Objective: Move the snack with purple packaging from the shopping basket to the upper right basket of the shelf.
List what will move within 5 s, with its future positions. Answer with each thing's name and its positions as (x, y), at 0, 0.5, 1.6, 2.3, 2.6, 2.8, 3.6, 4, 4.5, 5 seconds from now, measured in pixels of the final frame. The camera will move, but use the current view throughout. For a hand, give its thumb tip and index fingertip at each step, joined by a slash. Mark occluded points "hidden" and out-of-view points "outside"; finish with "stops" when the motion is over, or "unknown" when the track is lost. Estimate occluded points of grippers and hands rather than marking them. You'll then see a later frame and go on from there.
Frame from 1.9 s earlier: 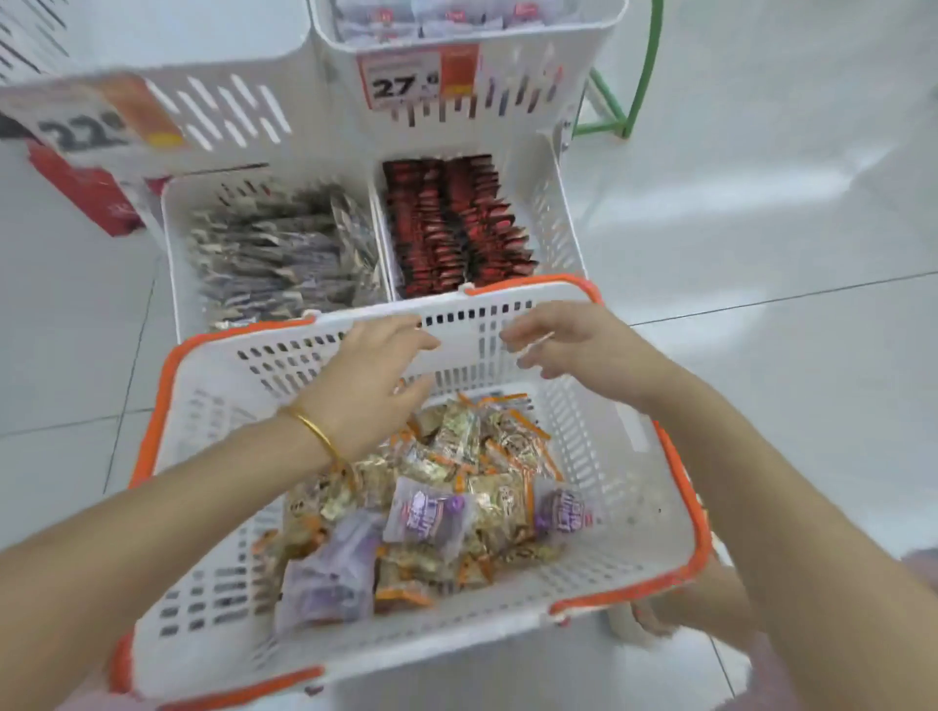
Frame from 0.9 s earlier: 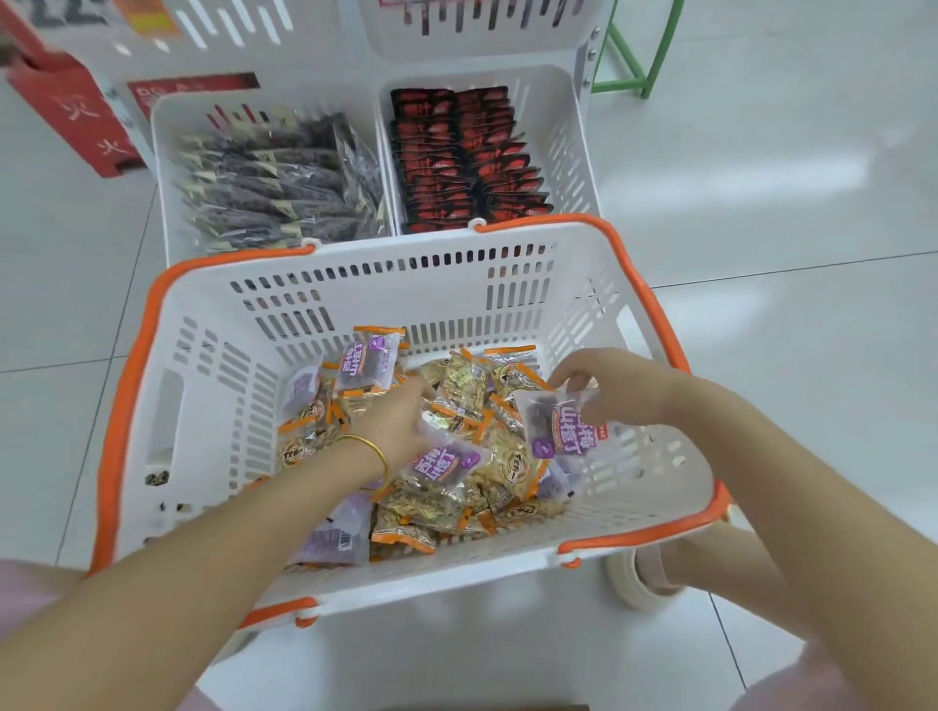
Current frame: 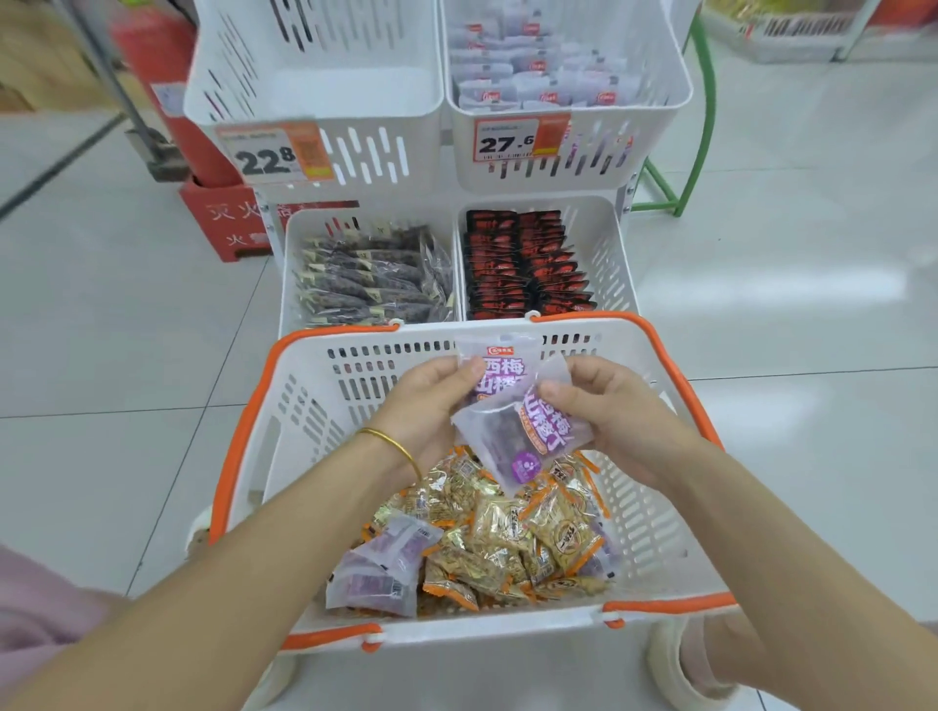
purple snack packet: (498, 367) (504, 348) hidden hidden hidden hidden hidden hidden hidden hidden
purple snack packet: (523, 430) (540, 379) (585, 20) outside hidden hidden hidden hidden hidden hidden
purple snack packet: (400, 544) (400, 544) (400, 544) (400, 544) (400, 544) (400, 544) (373, 570) (368, 450) (395, 290) (455, 265)
purple snack packet: (369, 588) (369, 588) (369, 588) (369, 588) (369, 588) (369, 588) (400, 600) (395, 456) (506, 296) (538, 288)
left hand: (485, 365)/(502, 378) (547, 397)/(534, 346) (568, 76)/(551, 50) (569, 49)/(548, 53) (478, 308)/(473, 293) (413, 418)/(417, 393) (306, 498)/(324, 466) (380, 457)/(376, 414) (428, 308)/(391, 268) (489, 253)/(486, 262)
right hand: (536, 391)/(532, 388) (511, 329)/(530, 319) (597, 18)/outside outside (549, 315)/(531, 289) (497, 449)/(473, 436) (354, 601)/(373, 562) (357, 441)/(361, 435) (488, 291)/(476, 285) (526, 284)/(527, 274)

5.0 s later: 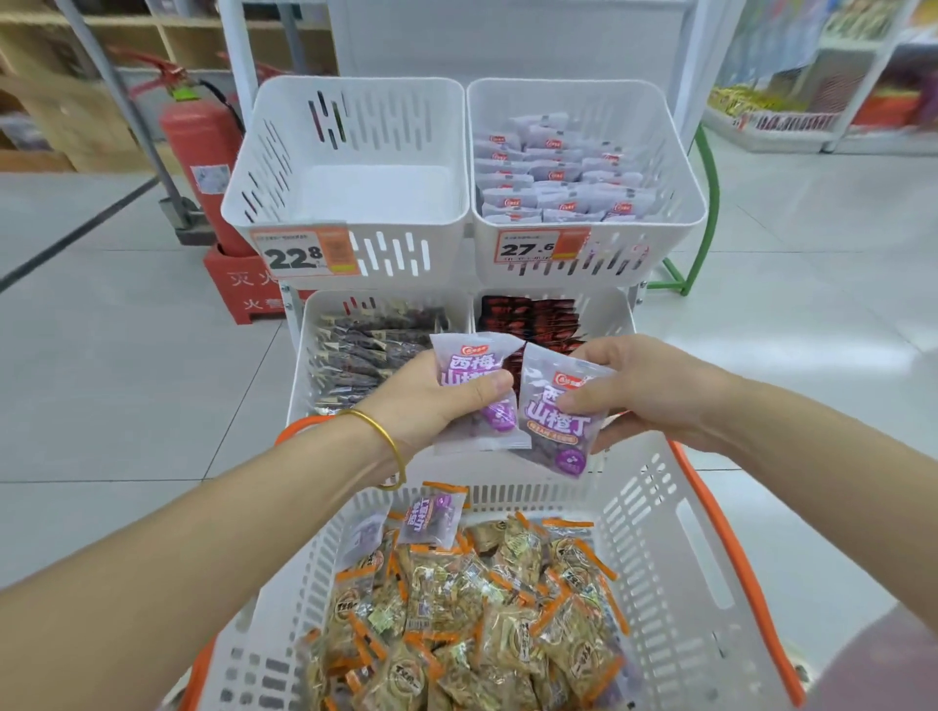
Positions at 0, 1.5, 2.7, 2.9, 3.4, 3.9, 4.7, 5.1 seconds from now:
purple snack packet: (478, 384) (505, 344) hidden hidden hidden hidden hidden hidden
purple snack packet: (561, 409) (537, 373) (589, 119) (583, 120) (593, 105) (607, 86) hidden hidden
left hand: (515, 383)/(511, 387) (561, 392)/(518, 315) (582, 174)/(566, 146) (581, 173)/(565, 144) (580, 175)/(560, 143) (595, 139)/(568, 119) (403, 617)/(407, 566) (330, 636)/(342, 605)
right hand: (551, 408)/(551, 394) (538, 347)/(520, 309) (595, 126)/(594, 100) (588, 126)/(587, 104) (580, 126)/(580, 101) (630, 104)/(638, 71) (488, 560)/(492, 522) (432, 515)/(461, 518)

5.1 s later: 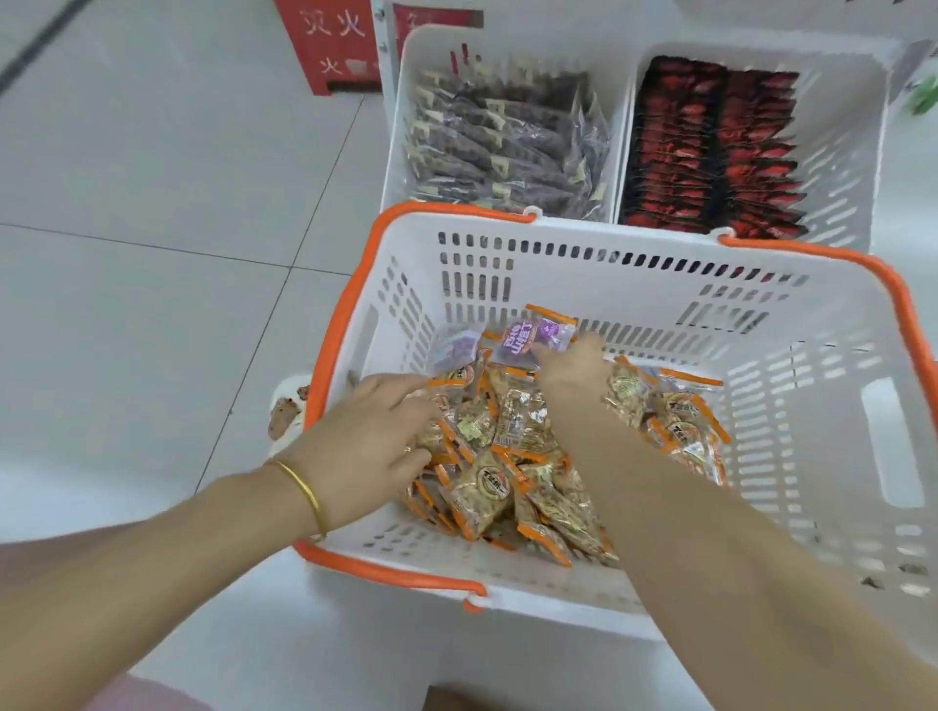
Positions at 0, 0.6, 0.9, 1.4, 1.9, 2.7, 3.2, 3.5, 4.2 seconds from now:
purple snack packet: (531, 339) (445, 363) (453, 361) (589, 364) (937, 241) (926, 226) (924, 158) (888, 165) outside
purple snack packet: (454, 349) (480, 331) (494, 321) (520, 303) (623, 205) (672, 203) (786, 98) (745, 109) outside
left hand: (440, 439)/(445, 411) (400, 417)/(425, 380) (402, 413)/(424, 378) (494, 230)/(504, 311) (691, 223)/(715, 170) (786, 119)/(723, 18) (911, 17)/(875, 74) (873, 173)/(804, 75) (908, 156)/outside
right hand: (534, 340)/(565, 350) (462, 343)/(465, 337) (481, 344)/(477, 340) (585, 302)/(580, 301) (886, 172)/(885, 170) (892, 123)/(893, 133) outside outside outside

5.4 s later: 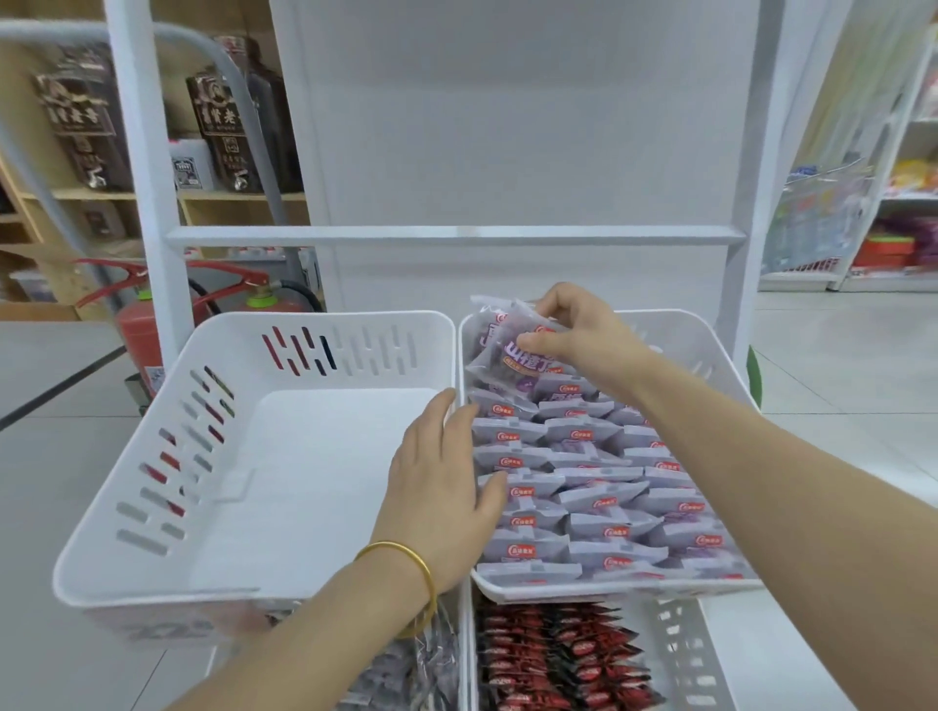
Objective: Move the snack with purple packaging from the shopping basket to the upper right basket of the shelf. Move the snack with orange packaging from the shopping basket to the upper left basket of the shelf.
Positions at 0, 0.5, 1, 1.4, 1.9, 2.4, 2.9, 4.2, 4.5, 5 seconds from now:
purple snack packet: (520, 352) (638, 384) (685, 405) (732, 416) (787, 499) (764, 514) (742, 516) hidden hidden hidden
purple snack packet: (492, 323) (526, 369) (524, 370) (522, 371) (520, 373) (520, 373) (520, 373) hidden hidden hidden
left hand: (502, 456)/(478, 386) (520, 344)/(521, 273) (522, 358)/(519, 340) (574, 369)/(538, 326) (733, 486)/(730, 421) (666, 481)/(714, 465) (701, 521)/(706, 449) outside outside outside
right hand: (516, 344)/(538, 324) (638, 367)/(667, 363) (696, 382)/(723, 380) (737, 382)/(767, 384) (793, 471)/(794, 415) (807, 496)/(793, 446) (743, 510)/(724, 457) outside outside outside

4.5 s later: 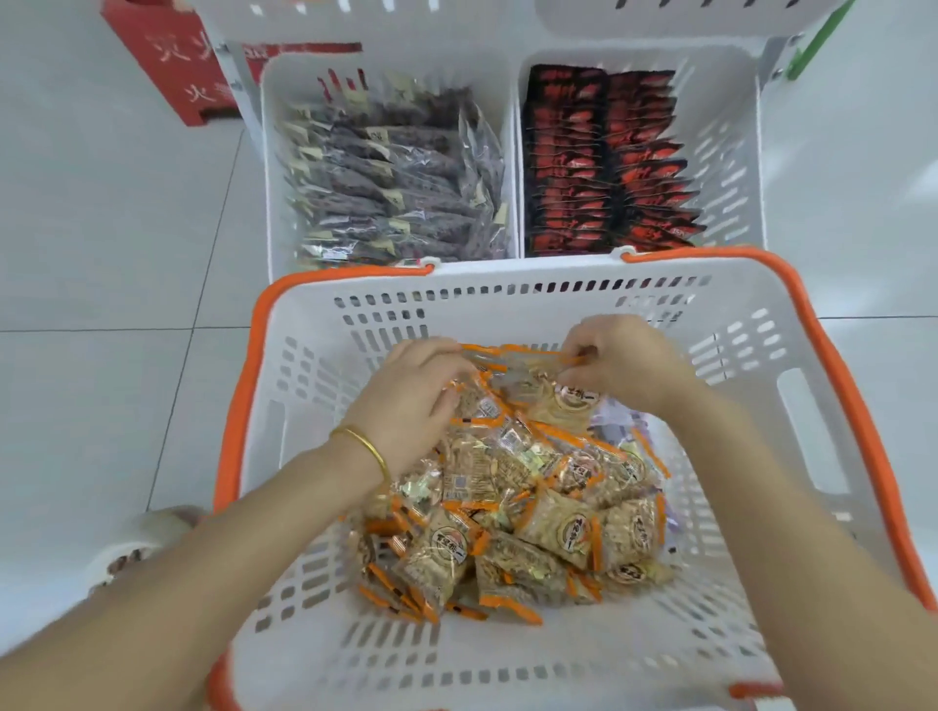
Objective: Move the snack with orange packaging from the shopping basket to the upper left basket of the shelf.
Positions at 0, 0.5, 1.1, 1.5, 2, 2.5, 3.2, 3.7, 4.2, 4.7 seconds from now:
orange-edged snack packet: (557, 393) (425, 322) (302, 97) outside outside outside stops
orange-edged snack packet: hidden hidden hidden hidden hidden hidden hidden (388, 285) (339, 184) (308, 172)
orange-edged snack packet: hidden hidden hidden hidden hidden hidden hidden (423, 304) (489, 133) (359, 157)
left hand: (450, 382)/(474, 358) (464, 378)/(433, 288) (358, 158)/(330, 83) outside outside (136, 40)/outside (338, 291)/(343, 231) (392, 263)/(399, 231) (398, 121)/(408, 193) (368, 133)/(416, 147)
right hand: (559, 376)/(567, 370) (444, 310)/(451, 295) (321, 93)/(376, 39) outside outside outside (449, 407)/(476, 394) (403, 258)/(411, 236) (535, 113)/(540, 114) (465, 167)/(447, 76)

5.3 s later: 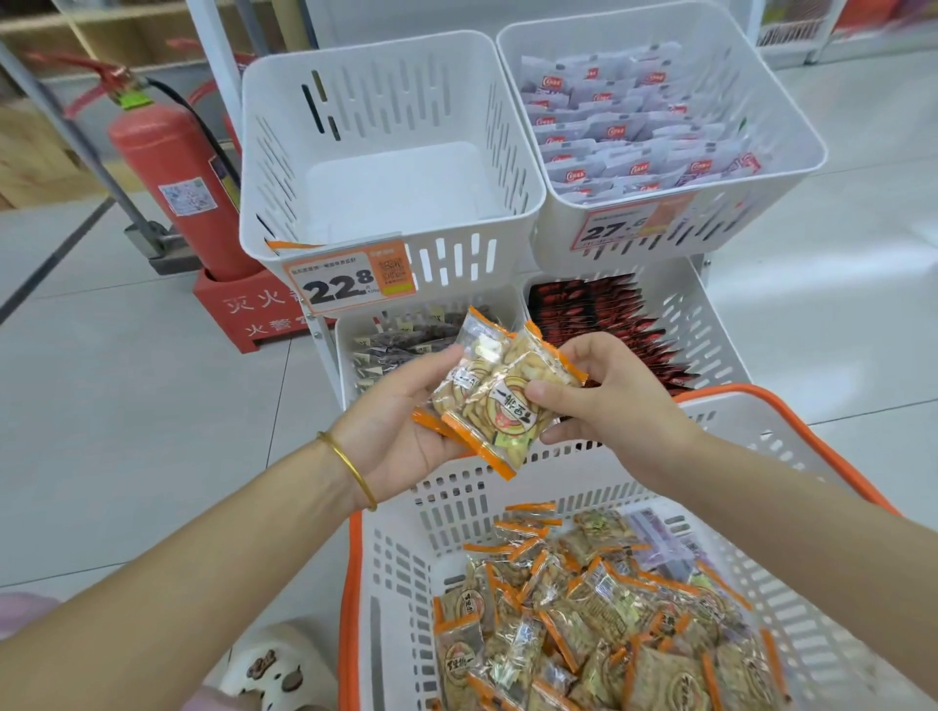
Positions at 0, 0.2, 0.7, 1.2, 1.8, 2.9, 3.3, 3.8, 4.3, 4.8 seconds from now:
orange-edged snack packet: (462, 374) (467, 373) (332, 235) (292, 225) (303, 234) stops
orange-edged snack packet: (513, 402) (497, 398) (364, 274) (298, 211) (311, 225) stops
orange-edged snack packet: hidden hidden hidden hidden hidden (534, 575) (509, 485) (519, 463) (495, 427) (536, 423)
orange-edged snack packet: hidden hidden hidden hidden hidden hidden (517, 533) (497, 508) (458, 414) (462, 386)
left hand: (479, 356)/(512, 365) (501, 429)/(492, 378) (359, 249)/(299, 170) (322, 299)/(247, 188) (423, 451)/(428, 386) (497, 552)/(500, 498) (519, 498)/(467, 411) (508, 464)/(486, 389) (503, 468)/(501, 415) (483, 434)/(483, 392)
right hand: (524, 389)/(548, 365) (505, 397)/(543, 358) (375, 268)/(392, 239) (339, 234)/(307, 225) (522, 437)/(478, 425) (526, 586)/(528, 555) (503, 471)/(519, 466) (525, 426)/(528, 404) (542, 391)/(529, 385) (559, 411)/(583, 397)

